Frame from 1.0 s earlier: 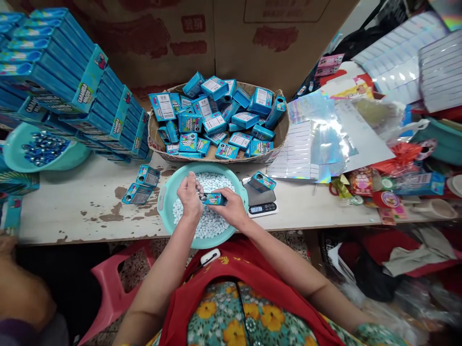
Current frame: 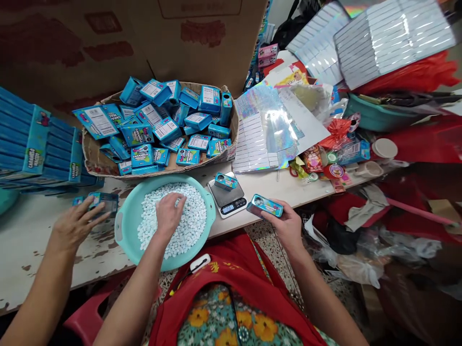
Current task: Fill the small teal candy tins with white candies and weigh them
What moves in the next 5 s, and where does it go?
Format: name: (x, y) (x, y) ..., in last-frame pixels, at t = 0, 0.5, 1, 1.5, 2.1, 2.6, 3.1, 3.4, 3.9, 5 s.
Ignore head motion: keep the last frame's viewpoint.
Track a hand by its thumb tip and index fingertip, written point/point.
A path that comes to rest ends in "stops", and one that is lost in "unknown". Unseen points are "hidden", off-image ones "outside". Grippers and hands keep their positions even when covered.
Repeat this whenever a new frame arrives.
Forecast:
teal candy tin: (266, 206) (237, 188) (228, 187) (228, 187) (228, 187) (228, 187) (228, 187) (228, 187) (228, 187) (194, 208)
teal candy tin: (225, 182) (208, 173) (186, 208) (172, 216) (174, 211) (93, 217) (75, 229) (72, 230) (72, 230) hidden
teal candy tin: (219, 147) (219, 147) (219, 147) (219, 147) (219, 147) (219, 147) (213, 147) (236, 126) (268, 189) (270, 189)
left hand: (187, 198)/(184, 200) (210, 181)/(206, 168) (152, 205)/(171, 198) (156, 213)/(156, 206) (156, 208)/(162, 207) (104, 222)/(90, 215) (91, 228)/(63, 233) (166, 214)/(164, 206) (184, 206)/(183, 210) (137, 191)/(150, 205)
right hand: (263, 212)/(269, 202) (236, 193)/(240, 185) (186, 220)/(190, 203) (175, 226)/(180, 210) (178, 222)/(184, 207) (169, 183)/(170, 161) (212, 159)/(209, 143) (227, 134)/(240, 121) (255, 189)/(272, 181) (187, 217)/(190, 201)

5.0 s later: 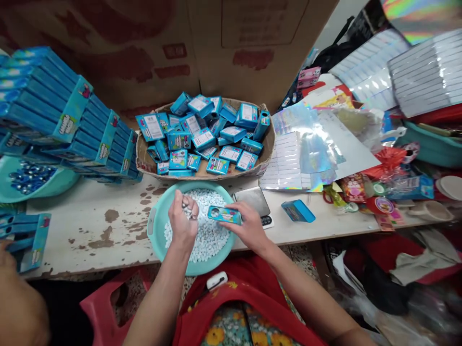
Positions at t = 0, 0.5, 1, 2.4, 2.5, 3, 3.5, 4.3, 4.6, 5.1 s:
teal candy tin: (224, 215) (259, 198) stops
teal candy tin: (218, 165) (221, 165) (216, 157) (214, 227) (210, 223) (231, 228) (227, 217) (204, 220) (201, 219) (205, 214)
left hand: (183, 191)/(189, 205) (228, 166)/(217, 157) (227, 164)/(217, 146) (205, 240)/(201, 212) (205, 240)/(193, 211) (194, 214)/(183, 213) (189, 208)/(190, 211) (174, 198)/(178, 202) (175, 195)/(176, 200) (178, 190)/(182, 194)
right hand: (222, 224)/(225, 208) (260, 201)/(268, 190) (290, 200)/(294, 192) unknown

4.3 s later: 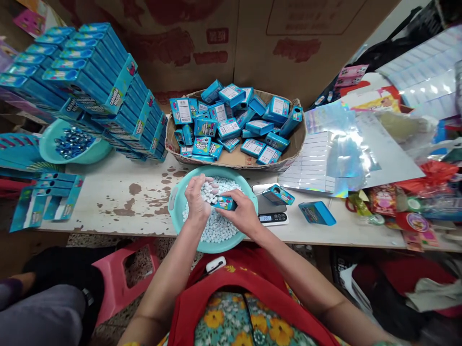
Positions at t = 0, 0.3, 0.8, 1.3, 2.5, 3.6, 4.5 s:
teal candy tin: (223, 203) (221, 201) (225, 196) (234, 196) (222, 201) (223, 198) (306, 221)
left hand: (204, 174)/(206, 179) (205, 172)/(204, 178) (210, 167)/(210, 172) (203, 171)/(208, 174) (197, 174)/(200, 180) (208, 169)/(208, 179) (284, 158)/(280, 173)
right hand: (218, 207)/(220, 195) (216, 205)/(219, 192) (219, 200)/(222, 188) (228, 202)/(232, 189) (215, 206)/(217, 194) (217, 203)/(219, 191) (302, 225)/(308, 216)

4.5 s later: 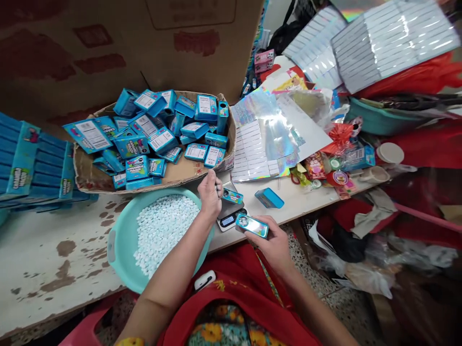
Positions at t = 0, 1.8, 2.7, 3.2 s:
teal candy tin: (231, 196) (231, 196) (161, 202) (84, 242)
teal candy tin: (252, 226) (263, 216) (236, 197) (81, 247)
right hand: (248, 233)/(252, 220) (264, 222)/(270, 211) (233, 204)/(238, 194) (243, 207)/(247, 196)

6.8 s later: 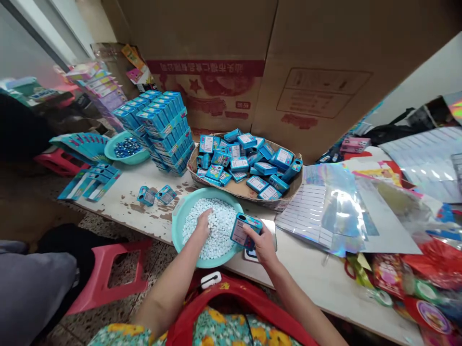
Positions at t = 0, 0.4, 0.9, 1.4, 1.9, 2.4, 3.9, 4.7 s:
teal candy tin: (246, 230) (235, 221) (219, 225) (211, 217) (213, 213) (220, 211) (217, 216) (216, 215)
left hand: (213, 209)/(213, 212) (204, 206)/(205, 210) (199, 198)/(202, 204) (195, 190)/(197, 199) (199, 188)/(201, 193) (203, 186)/(209, 190) (200, 191)/(202, 198) (202, 187)/(203, 193)
right hand: (245, 227)/(248, 222) (232, 224)/(237, 216) (216, 229)/(215, 219) (208, 223)/(210, 212) (210, 219)/(213, 209) (215, 217)/(218, 207) (211, 222)/(214, 213) (212, 218)/(215, 210)

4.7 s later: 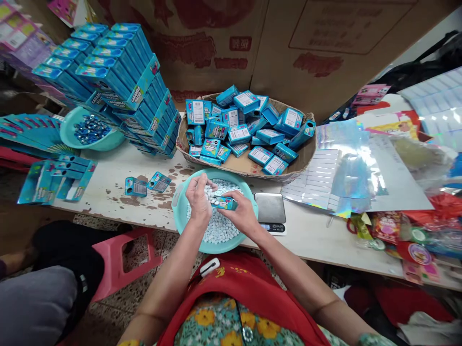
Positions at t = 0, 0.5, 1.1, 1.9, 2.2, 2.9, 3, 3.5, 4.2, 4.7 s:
teal candy tin: (223, 203) (226, 201) (226, 204) (273, 205) stops
teal candy tin: (302, 135) (302, 135) (302, 135) (302, 135) (306, 128) (246, 201) (236, 206) (227, 207) (222, 205) (223, 203)
left hand: (203, 175)/(205, 182) (208, 175)/(210, 182) (207, 173)/(211, 181) (229, 198)/(224, 194) (226, 206)/(224, 203) (210, 186)/(211, 192) (208, 184)/(211, 190) (205, 180)/(209, 187) (202, 182)/(205, 185) (205, 180)/(209, 183)
right hand: (220, 208)/(222, 198) (223, 206)/(225, 197) (225, 209)/(228, 197) (296, 169)/(313, 160) (299, 129)/(316, 126) (244, 207)/(249, 196) (235, 212)/(239, 202) (222, 213)/(224, 202) (218, 211)/(219, 200) (220, 208)/(221, 197)

